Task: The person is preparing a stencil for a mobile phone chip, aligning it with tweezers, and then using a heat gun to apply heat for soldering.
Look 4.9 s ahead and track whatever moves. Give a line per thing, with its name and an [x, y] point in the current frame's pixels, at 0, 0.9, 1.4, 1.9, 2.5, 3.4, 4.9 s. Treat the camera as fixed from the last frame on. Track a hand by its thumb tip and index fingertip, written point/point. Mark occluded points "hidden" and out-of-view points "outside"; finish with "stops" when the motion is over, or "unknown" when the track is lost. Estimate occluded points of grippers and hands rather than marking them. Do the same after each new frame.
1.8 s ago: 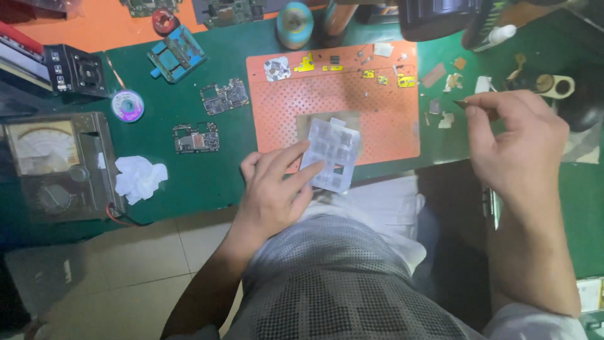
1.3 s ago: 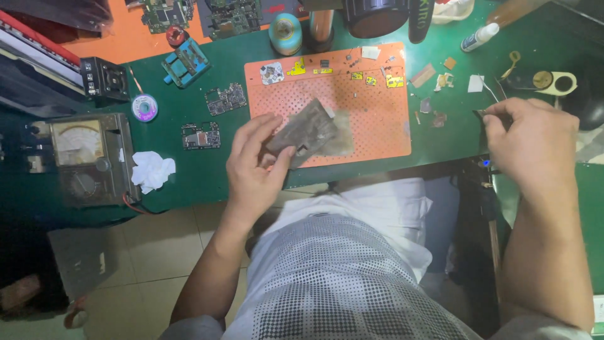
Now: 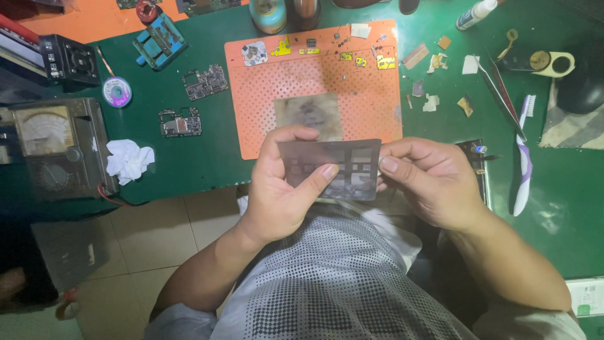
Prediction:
metal stencil plate: [329, 169] [303, 169] [292, 141] stops
small white tape piece: hidden [378, 148] [380, 163] [369, 176] [359, 175] [308, 166] [336, 173]
tiny dark chip: hidden [378, 148] [381, 163] [370, 175] hidden hidden hidden
left hand: [332, 169]/[313, 138] [314, 178]/[289, 140] [304, 148]/[286, 102] [363, 186]/[345, 130] [360, 185]/[337, 132] [300, 176]/[271, 129] [335, 193]/[309, 149]
right hand: [384, 164]/[375, 161] [391, 141]/[383, 144] [396, 157]/[392, 164] [386, 175]/[379, 171] [370, 179]/[367, 176] [342, 134]/[345, 138] [347, 196]/[340, 182]

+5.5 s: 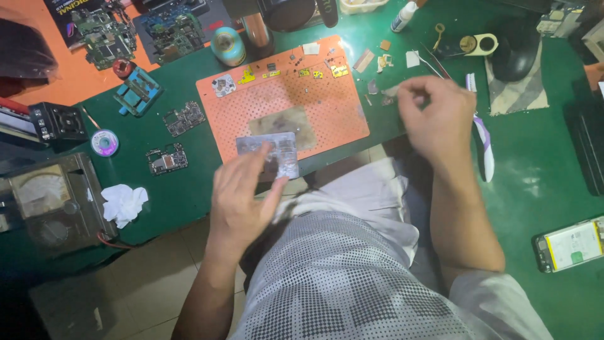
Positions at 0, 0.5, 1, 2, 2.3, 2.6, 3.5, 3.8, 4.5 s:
metal stencil plate: [268, 156] [266, 163] [243, 176] [260, 163] [255, 157] [253, 158] [257, 156] [253, 158] [258, 157]
purple and white toothbrush: [481, 130] [481, 130] [482, 133] [335, 154] [270, 164] [261, 161] [268, 159] [279, 169] [284, 165]
small white tape piece: [392, 92] [417, 78] stops
left hand: [285, 179]/[267, 145] [265, 180]/[246, 134] [241, 183]/[231, 181] [247, 184]/[268, 174] [245, 177]/[265, 169] [244, 177]/[262, 168] [250, 180]/[263, 165] [247, 179]/[260, 170] [250, 165]/[236, 153]
right hand: [400, 90]/[401, 90] [480, 79]/[486, 88] [473, 142]/[490, 143] [454, 37]/[449, 24] [333, 182]/[306, 162] [339, 176]/[306, 157] [335, 186]/[309, 157] [337, 187]/[311, 159] [329, 188]/[305, 156]

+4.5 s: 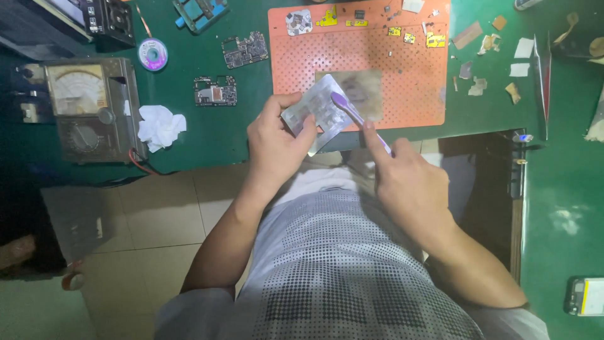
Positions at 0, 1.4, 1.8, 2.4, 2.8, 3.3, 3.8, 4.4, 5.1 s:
metal stencil plate: [318, 114] [278, 131] [260, 137] [260, 137] [260, 137] [176, 173] [207, 175] [108, 204] [199, 171]
crumpled white tissue: [160, 127] [160, 127] [157, 124] [310, 183] [351, 171] [247, 137] [207, 159] [188, 161] [208, 146]
left hand: [309, 121]/[298, 102] [268, 136]/[252, 112] [162, 144]/[153, 129] [301, 196]/[297, 185] [270, 166]/[225, 132] [184, 188]/[173, 186] [211, 183]/[206, 186] [109, 214]/[101, 224] [204, 189]/[214, 184]

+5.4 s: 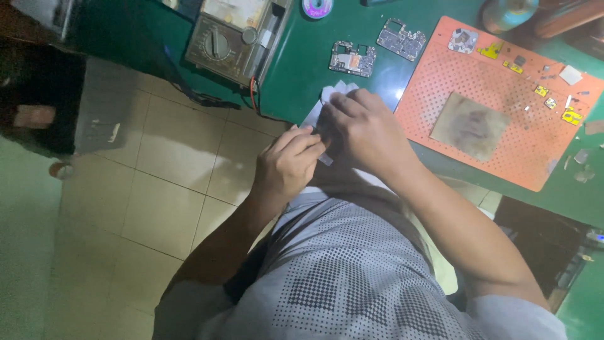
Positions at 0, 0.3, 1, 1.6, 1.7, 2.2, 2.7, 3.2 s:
metal stencil plate: [323, 130] [292, 135] [315, 140] [262, 32] [262, 26] [290, 36] stops
crumpled white tissue: [338, 94] [376, 122] [368, 143] [428, 198] [464, 202] [496, 203] [365, 90] [398, 77]
left hand: [317, 143]/[326, 144] [269, 153]/[282, 145] [304, 155]/[296, 150] [260, 42]/[248, 15] [266, 41]/[245, 14] [430, 202]/[439, 181] [334, 91]/[339, 82] [505, 204]/[531, 204]
right hand: [336, 121]/[329, 109] [378, 140]/[365, 130] [366, 155]/[347, 152] [416, 208]/[406, 204] [448, 213]/[440, 212] [465, 220]/[462, 215] outside outside

